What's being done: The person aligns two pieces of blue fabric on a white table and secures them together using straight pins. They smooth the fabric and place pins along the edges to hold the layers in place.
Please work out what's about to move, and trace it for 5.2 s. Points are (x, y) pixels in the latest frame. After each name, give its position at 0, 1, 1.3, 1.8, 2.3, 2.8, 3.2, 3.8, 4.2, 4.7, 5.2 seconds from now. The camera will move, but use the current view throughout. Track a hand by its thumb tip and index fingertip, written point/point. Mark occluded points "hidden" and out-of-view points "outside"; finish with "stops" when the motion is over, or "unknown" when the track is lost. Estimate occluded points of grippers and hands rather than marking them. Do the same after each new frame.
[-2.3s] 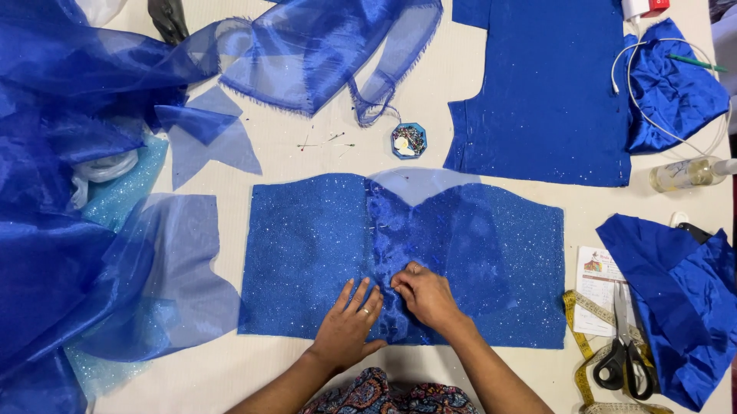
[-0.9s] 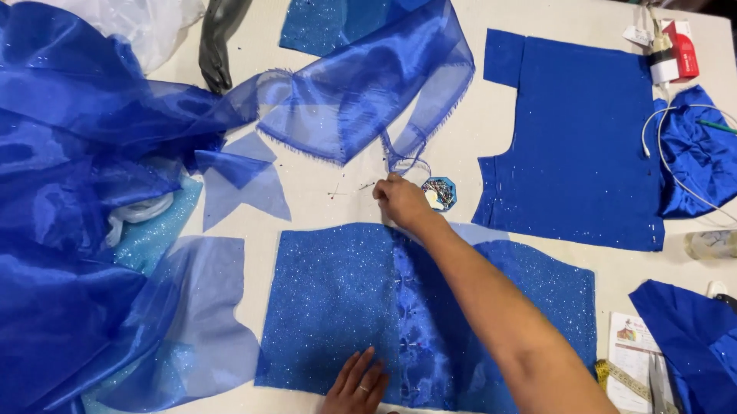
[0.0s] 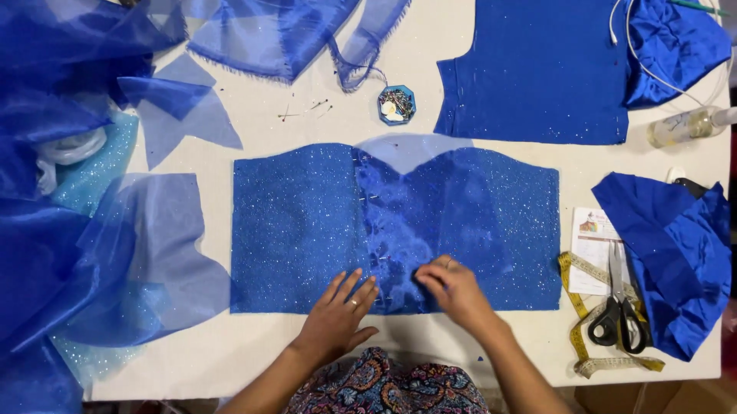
straight pin: (413, 276) (389, 282) (388, 282) (388, 281) (388, 282) (388, 282) (388, 282) (390, 283) (392, 284) (389, 283) (386, 282)
right hand: (420, 278)/(414, 275) (397, 283)/(392, 281) (396, 282)/(392, 281) (397, 282)/(392, 281) (395, 284)/(391, 283) (395, 284)/(390, 284) (395, 285)/(391, 287) (397, 285)/(392, 287) (401, 285)/(396, 288) (397, 284)/(392, 287) (394, 283)/(389, 285)

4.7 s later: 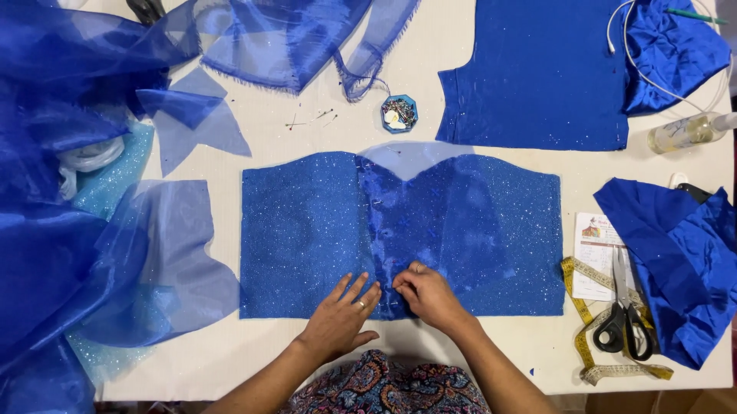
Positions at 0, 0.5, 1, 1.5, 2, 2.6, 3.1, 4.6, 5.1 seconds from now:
left hand: (382, 337)/(381, 291) (382, 335)/(381, 290) (383, 331)/(380, 289) (315, 286)/(298, 267) (266, 257)/(256, 258) (260, 245)/(238, 253) (246, 244)/(243, 247) (396, 323)/(389, 298) (400, 304)/(391, 273)
right hand: (399, 287)/(394, 289) (396, 286)/(391, 288) (391, 286)/(388, 286) (396, 295)/(395, 288) (366, 299)/(374, 259) (361, 309)/(371, 267) (386, 391)/(388, 366) (508, 262)/(521, 257) (514, 259)/(517, 261)

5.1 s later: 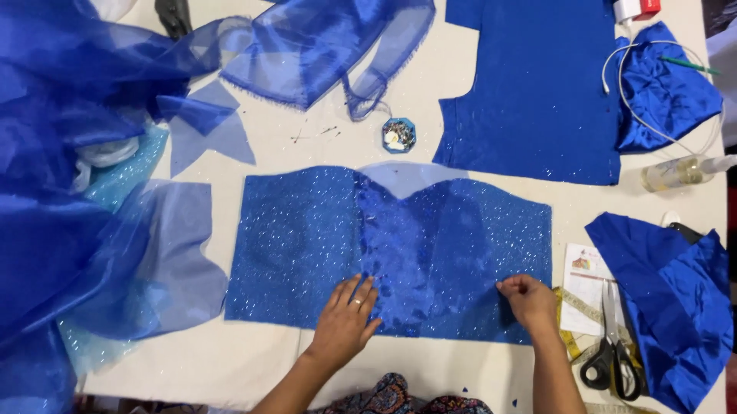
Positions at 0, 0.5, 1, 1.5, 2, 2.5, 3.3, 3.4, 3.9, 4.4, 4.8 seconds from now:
sheer blue organza panel: (419, 244) (416, 242) (378, 230) (349, 243) (344, 235) stops
straight pin: hidden hidden hidden hidden (439, 204) (438, 204) (431, 237) (429, 237) (454, 267) (455, 261) (455, 261)
left hand: (383, 320)/(376, 288) (402, 291)/(397, 277) (360, 236)/(354, 223) (346, 226)/(343, 200) (435, 246)/(446, 186) (426, 258)/(444, 189) (429, 283)/(437, 223) (428, 284)/(436, 224) (425, 302)/(441, 237) (417, 318)/(437, 263) (419, 326)/(439, 270)
right hand: (499, 284)/(502, 286) (483, 279)/(488, 277) (362, 281)/(367, 271) (442, 222)/(443, 222) (439, 203)/(439, 207) (440, 206)/(440, 211) (431, 240)/(433, 242) (431, 239)/(433, 242) (455, 274)/(456, 274) (417, 282)/(421, 286) (444, 302)/(446, 303)

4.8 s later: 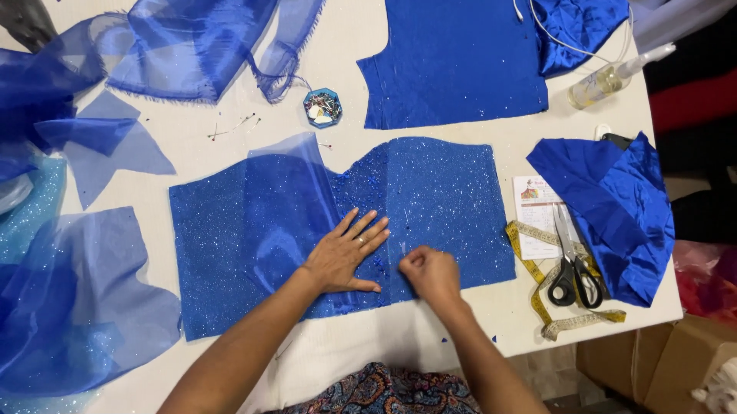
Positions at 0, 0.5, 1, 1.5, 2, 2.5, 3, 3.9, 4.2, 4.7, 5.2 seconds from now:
left hand: (383, 292)/(392, 232) (381, 302)/(391, 251) (384, 302)/(386, 248) (392, 302)/(390, 246) (406, 219)/(410, 222) (413, 222)/(413, 227) (400, 224)/(401, 216) (412, 223)/(410, 227) (388, 183)/(381, 183) (367, 174)/(366, 165) (418, 248)/(412, 256)
right hand: (405, 262)/(408, 263) (377, 285)/(382, 284) (379, 284)/(379, 286) (414, 222)/(414, 224) (409, 179)/(409, 174) (398, 182)/(395, 179) (413, 182)/(412, 173) stops

